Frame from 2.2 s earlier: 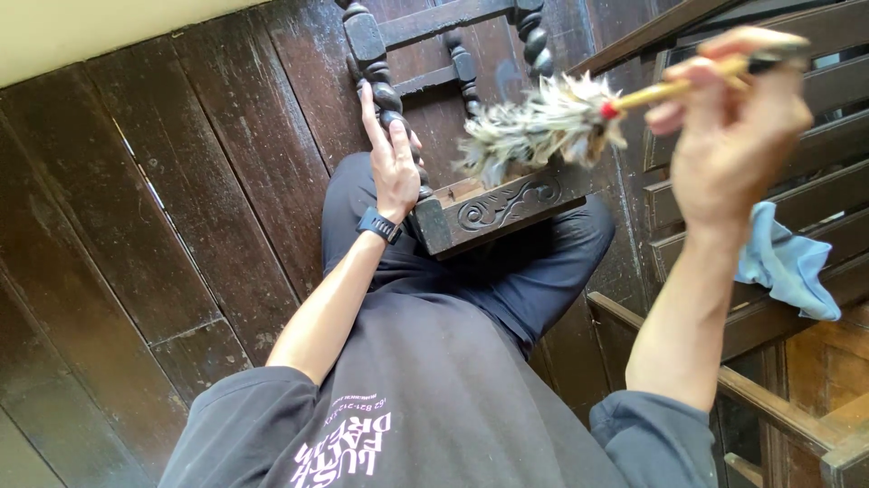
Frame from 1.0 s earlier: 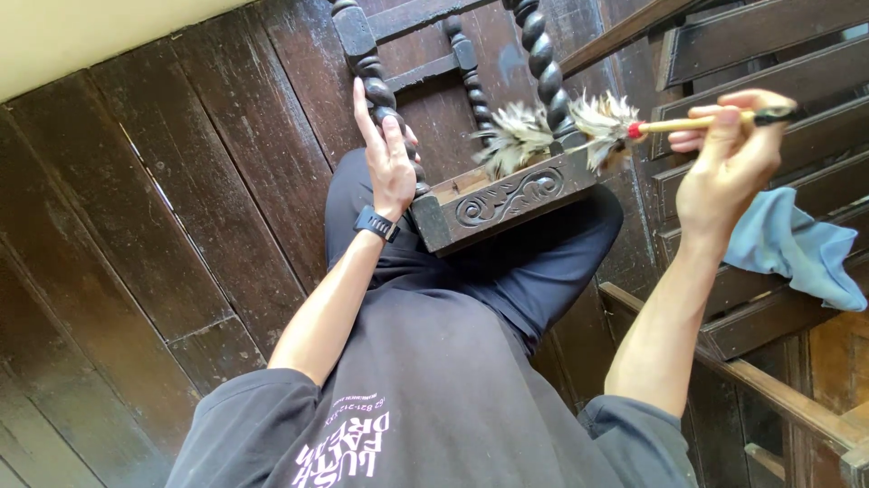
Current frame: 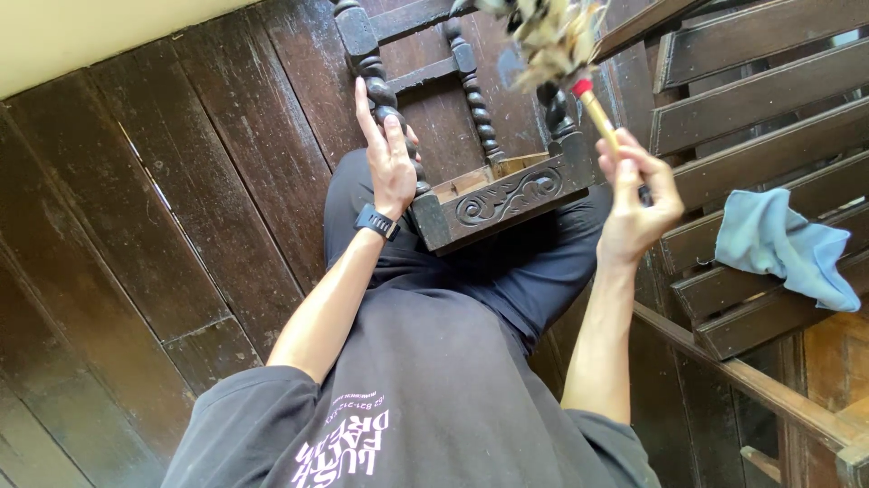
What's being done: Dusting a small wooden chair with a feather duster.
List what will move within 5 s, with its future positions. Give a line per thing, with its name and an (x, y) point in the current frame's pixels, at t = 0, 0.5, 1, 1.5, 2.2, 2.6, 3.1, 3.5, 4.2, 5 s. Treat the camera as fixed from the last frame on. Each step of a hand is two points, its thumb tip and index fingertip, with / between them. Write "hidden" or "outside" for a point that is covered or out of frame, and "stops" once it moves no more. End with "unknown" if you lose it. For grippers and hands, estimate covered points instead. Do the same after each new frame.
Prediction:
feather duster with wooden handle: (559, 47) (455, 89) (632, 55) (539, 38) (457, 78) (469, 83) (436, 90) (345, 105) (368, 79) (431, 124)
left hand: (388, 120)/(357, 84) (389, 117)/(354, 82) (388, 117)/(355, 82) (386, 119)/(355, 83) (387, 116)/(353, 82) (388, 116)/(353, 80) (395, 118)/(358, 82) (408, 153)/(405, 124) (396, 126)/(382, 99) (365, 139)/(381, 125)
right hand: (622, 161)/(622, 147) (538, 200)/(524, 164) (625, 173)/(628, 146) (560, 145)/(564, 112) (504, 196)/(508, 159) (515, 196)/(515, 167) (481, 213)/(483, 181) (465, 206)/(452, 178) (474, 166)/(462, 134) (512, 250)/(503, 222)

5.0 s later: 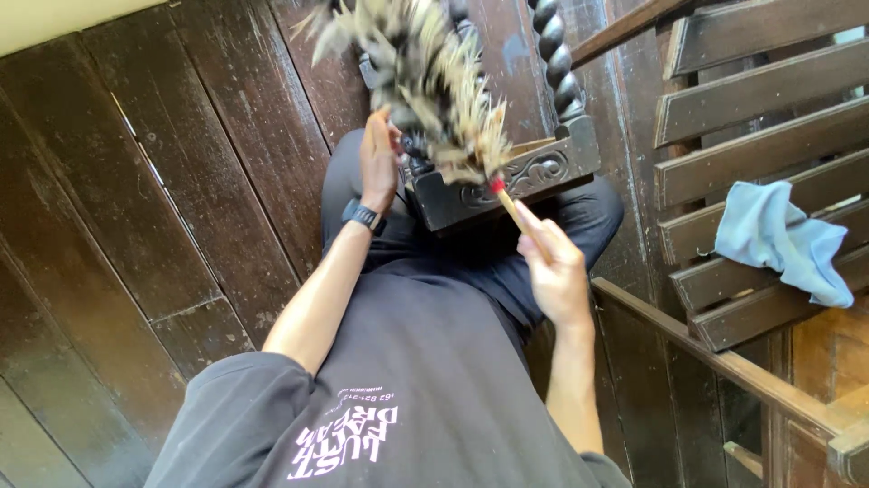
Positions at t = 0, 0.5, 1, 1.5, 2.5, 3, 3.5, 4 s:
feather duster with wooden handle: (445, 108) (487, 156) (516, 134) (437, 159) (456, 146) (492, 141) (485, 51) (477, 70)
left hand: (374, 123)/(390, 110) (358, 164)/(372, 160) (357, 168)/(368, 160) (360, 172)/(373, 173) (359, 163)/(369, 169) (362, 171)/(366, 158) stops
right hand: (520, 240)/(513, 212) (634, 271)/(627, 237) (646, 242)/(635, 204) (551, 178)/(538, 174) (576, 170)/(562, 156) (628, 130)/(610, 122) (587, 114)/(578, 112) (561, 137)/(556, 137)

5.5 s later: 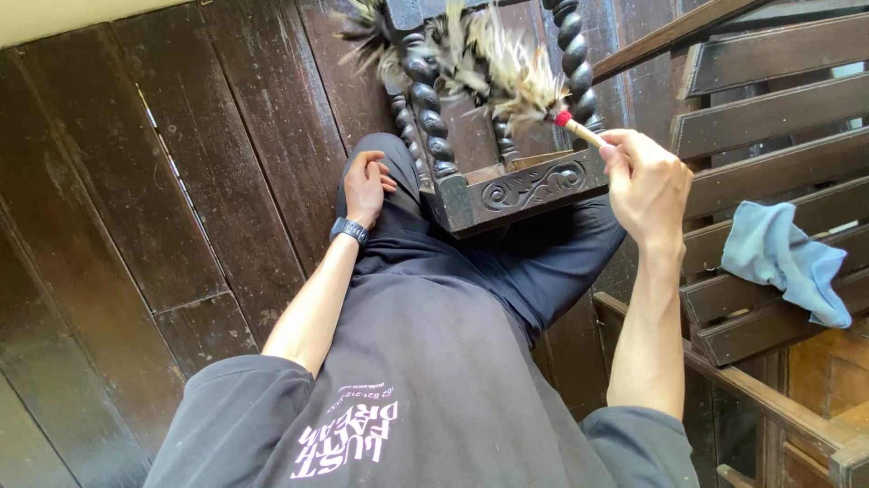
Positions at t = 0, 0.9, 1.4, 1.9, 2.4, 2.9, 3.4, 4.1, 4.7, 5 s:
feather duster with wooden handle: (502, 73) (530, 102) (463, 184) (475, 49) (504, 59) (462, 15) (480, 56) (490, 74) (528, 148) (462, 110)
right hand: (602, 145)/(599, 141) (648, 213)/(655, 196) (607, 222)/(600, 211) (546, 138)/(540, 126) (546, 157)/(542, 147) (508, 91)/(505, 58) (536, 148)/(527, 123) (509, 177)/(511, 152) (610, 265)/(589, 240) (536, 192)/(528, 176)

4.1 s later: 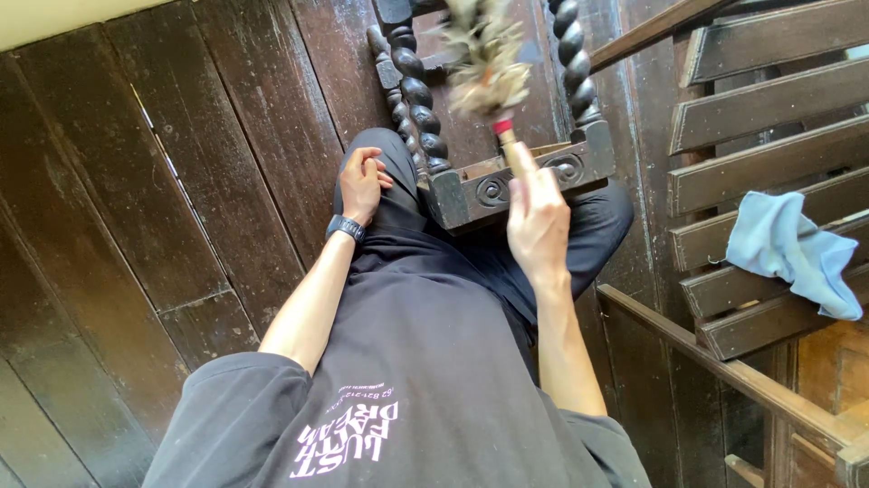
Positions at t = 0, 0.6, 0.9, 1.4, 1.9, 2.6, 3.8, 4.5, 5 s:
feather duster with wooden handle: (486, 70) (527, 147) (456, 110) (473, 142) (493, 94) (565, 173) (602, 162) (620, 173) (425, 176)
left hand: (368, 162)/(380, 153) (368, 160)/(381, 154) (367, 160)/(380, 154) (367, 160)/(380, 153) (369, 160)/(380, 151) (371, 160)/(381, 152) (375, 157)/(386, 151) (372, 158)/(384, 151) (374, 180)/(375, 171)
right hand: (508, 178)/(510, 151) (614, 268)/(592, 242) (535, 193)/(527, 176) (585, 210)/(569, 192) (573, 190)/(562, 163) (672, 298)/(679, 261) (585, 284)/(584, 267) (608, 290)/(605, 270) (507, 311)/(506, 289)

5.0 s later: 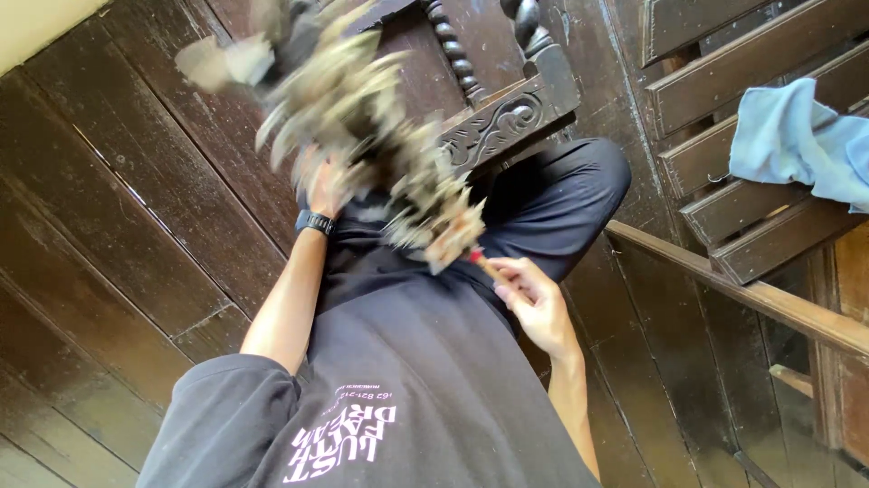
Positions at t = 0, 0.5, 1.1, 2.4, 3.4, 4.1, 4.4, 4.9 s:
feather duster with wooden handle: (383, 163) (427, 175) (545, 94) (632, 66) (563, 24) outside (583, 50) (631, 28)
left hand: (349, 169)/(348, 159) (336, 157)/(332, 144) (335, 149)/(345, 139) stops
right hand: (498, 290)/(493, 266) (544, 288)/(541, 267) (597, 217)/(599, 193) (733, 174)/(724, 140) (699, 62)/(687, 49) (703, 67)/(693, 40) (729, 110)/(717, 86) (702, 149)/(699, 119)

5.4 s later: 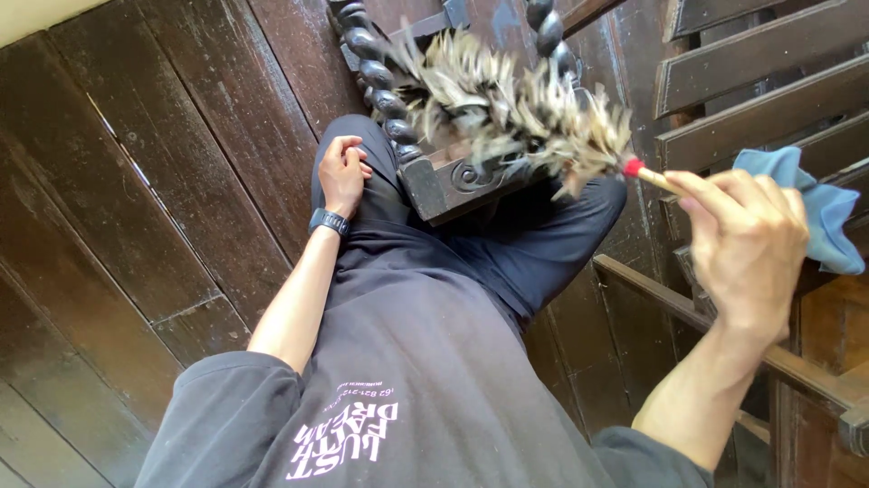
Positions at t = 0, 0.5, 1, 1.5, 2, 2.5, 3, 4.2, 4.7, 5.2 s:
feather duster with wooden handle: (536, 122) (427, 58) (416, 80) (500, 117) (437, 46) (538, 15) (485, 49) (474, 53) (536, 38) (456, 71)
right hand: (682, 197)/(671, 172) (563, 97)/(551, 88) (547, 122)/(539, 116) (638, 99)/(630, 96) (573, 78)/(566, 69) (630, 73)/(627, 85) (579, 108)/(575, 111) (567, 121)/(558, 114) (598, 127)/(579, 131) (557, 149)/(552, 136)

